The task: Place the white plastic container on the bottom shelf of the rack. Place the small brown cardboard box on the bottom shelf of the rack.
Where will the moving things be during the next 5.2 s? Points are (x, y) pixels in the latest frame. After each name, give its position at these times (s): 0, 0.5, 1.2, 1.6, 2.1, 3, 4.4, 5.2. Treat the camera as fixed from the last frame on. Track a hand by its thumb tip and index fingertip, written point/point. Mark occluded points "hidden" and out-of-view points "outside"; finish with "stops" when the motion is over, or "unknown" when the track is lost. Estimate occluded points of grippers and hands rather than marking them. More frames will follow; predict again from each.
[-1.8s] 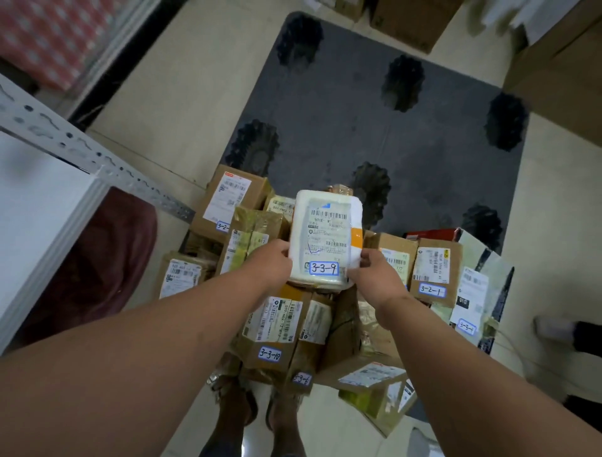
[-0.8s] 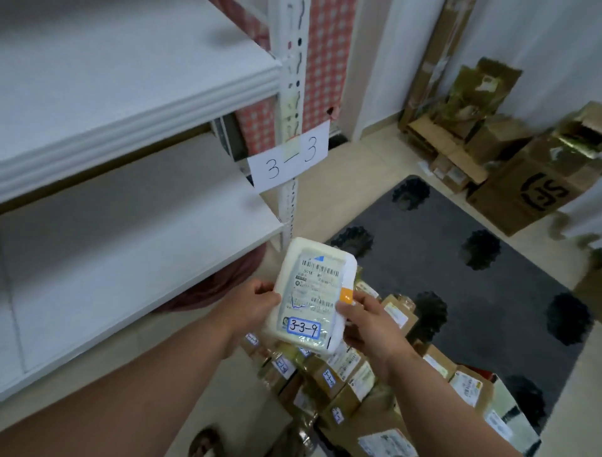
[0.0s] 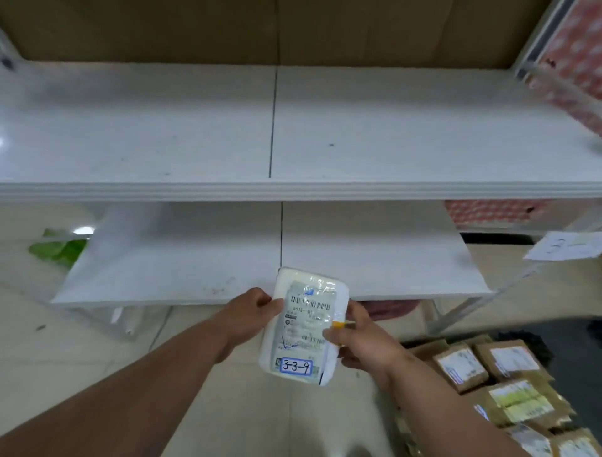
white plastic container: (305, 326) (223, 310) (155, 273) (161, 248) (159, 255) (141, 250) stops
small brown box with orange tape, labeled 3-3-10: (529, 441) (529, 441) (529, 441) (134, 269) outside hidden hidden (556, 454)
left hand: (282, 297)/(275, 308) (175, 268)/(179, 265) (85, 257)/(89, 257) (89, 250)/(96, 244) (93, 262)/(100, 238) (145, 283)/(151, 253) (491, 413)/(482, 395) (529, 454)/(512, 425)
right hand: (325, 334)/(332, 304) (223, 280)/(231, 270) (121, 261)/(137, 249) (121, 254)/(139, 235) (123, 266)/(143, 247) (178, 299)/(209, 275) outside outside

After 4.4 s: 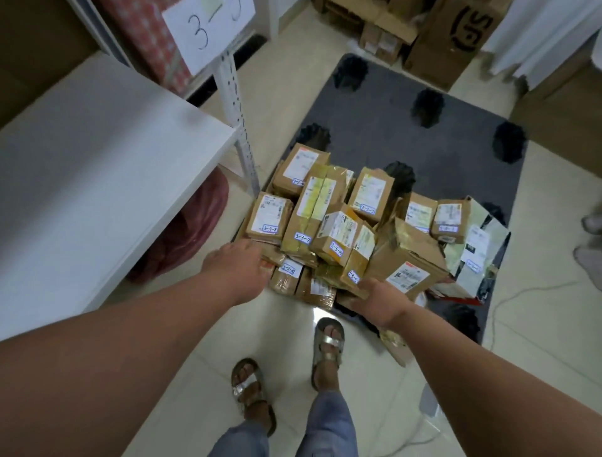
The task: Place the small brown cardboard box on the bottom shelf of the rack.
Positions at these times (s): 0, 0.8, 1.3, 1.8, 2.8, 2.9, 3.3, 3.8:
small brown box with orange tape, labeled 3-3-10: hidden (348, 217) (349, 214) (357, 194) (169, 315) (88, 430) hidden hidden
left hand: (271, 267)/(264, 251) (335, 239)/(319, 226) (334, 236)/(323, 224) (328, 227)/(326, 214) (169, 282)/(121, 216) (109, 332)/(73, 273) outside outside
right hand: (352, 300)/(358, 290) (356, 240)/(356, 232) (356, 237)/(358, 230) (357, 221)/(353, 214) (220, 258)/(218, 202) (175, 313)/(169, 233) outside outside

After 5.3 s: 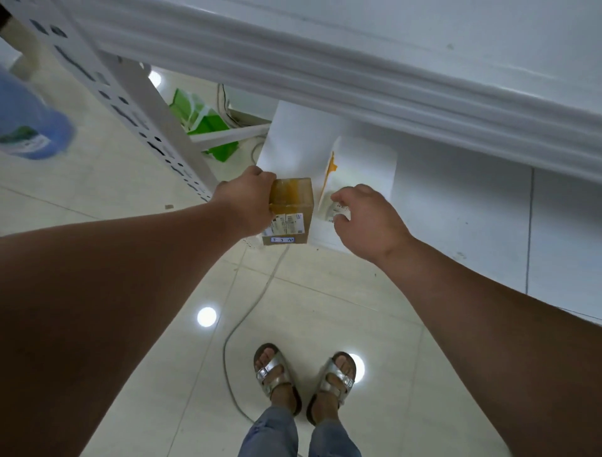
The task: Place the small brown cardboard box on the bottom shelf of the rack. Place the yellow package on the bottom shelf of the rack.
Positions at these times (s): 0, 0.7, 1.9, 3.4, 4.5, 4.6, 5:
white plastic container: (359, 176) (360, 175) (342, 179) stops
small brown box with orange tape, labeled 3-3-10: (288, 211) (289, 180) stops
left hand: (270, 208)/(273, 185) (258, 192)/(284, 152) (480, 389)/(495, 333) outside outside outside outside
right hand: (338, 215)/(331, 195) (341, 211)/(336, 179) (578, 445)/(565, 385) outside outside outside outside

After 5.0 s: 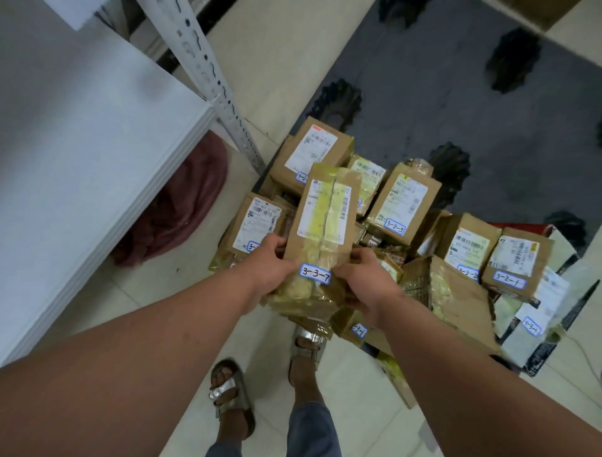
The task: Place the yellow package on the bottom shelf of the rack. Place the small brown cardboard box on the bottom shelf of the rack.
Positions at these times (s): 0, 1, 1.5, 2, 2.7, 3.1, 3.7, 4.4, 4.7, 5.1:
long yellow-taped package, labeled 3-3-7: (320, 237) (180, 308) outside outside outside outside outside outside stops
left hand: (300, 261)/(292, 246) (114, 419)/(106, 353) outside outside outside outside outside outside outside outside
right hand: (333, 270)/(339, 259) (208, 398)/(206, 342) outside outside outside outside outside outside outside outside/(46, 428)

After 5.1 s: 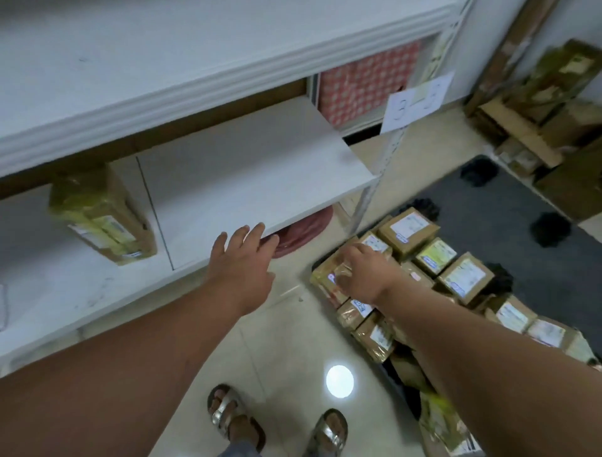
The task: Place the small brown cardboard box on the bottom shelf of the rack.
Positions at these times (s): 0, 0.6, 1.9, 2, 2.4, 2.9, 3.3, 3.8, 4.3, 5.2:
small brown box with white label, labeled 3-3-8: (373, 245) (373, 245) (376, 251) (379, 252) (390, 245) (395, 236) (383, 233) (312, 284) (237, 335) (131, 340)
left hand: (275, 265)/(275, 228) (362, 267)/(360, 245) (362, 256)/(357, 252) (365, 253)/(360, 254) (379, 238)/(375, 238) (385, 230)/(378, 222) (372, 231)/(371, 218) (299, 271)/(278, 242) (197, 319)/(188, 303) (40, 340)/(56, 319)
right hand: (335, 278)/(340, 250) (428, 307)/(429, 295) (378, 267)/(382, 265) (384, 266)/(387, 264) (399, 256)/(401, 259) (413, 234)/(410, 233) (406, 235)/(406, 233) (334, 280)/(339, 234) (250, 327)/(243, 287) (115, 329)/(103, 294)

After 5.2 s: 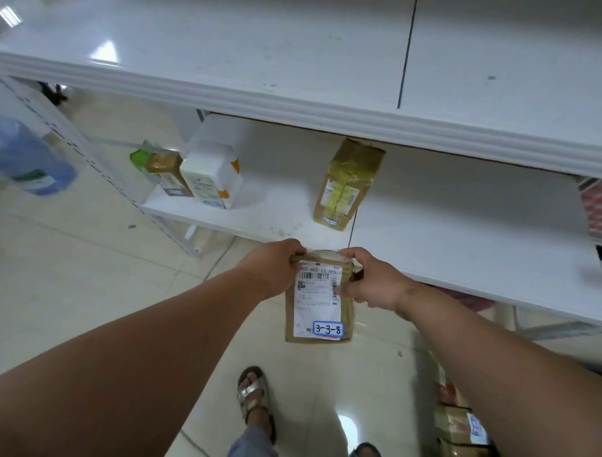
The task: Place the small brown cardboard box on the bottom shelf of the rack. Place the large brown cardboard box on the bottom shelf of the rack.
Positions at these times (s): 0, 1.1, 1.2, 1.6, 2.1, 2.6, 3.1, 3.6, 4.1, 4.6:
small brown box with white label, labeled 3-3-8: (319, 298) (270, 198) (271, 195) (270, 197) (269, 198) (265, 197) (265, 197) (265, 197) hidden hidden
left hand: (293, 260)/(303, 250) (232, 200)/(255, 176) (235, 197)/(255, 173) (234, 197)/(255, 176) (243, 203)/(256, 182) (249, 216)/(259, 193) (309, 264)/(322, 239) (491, 420)/(504, 386) outside outside
right hand: (337, 291)/(338, 255) (267, 196)/(266, 181) (269, 192)/(268, 177) (264, 204)/(268, 183) (270, 208)/(272, 185) (275, 228)/(285, 207) (353, 298)/(365, 278) outside outside outside

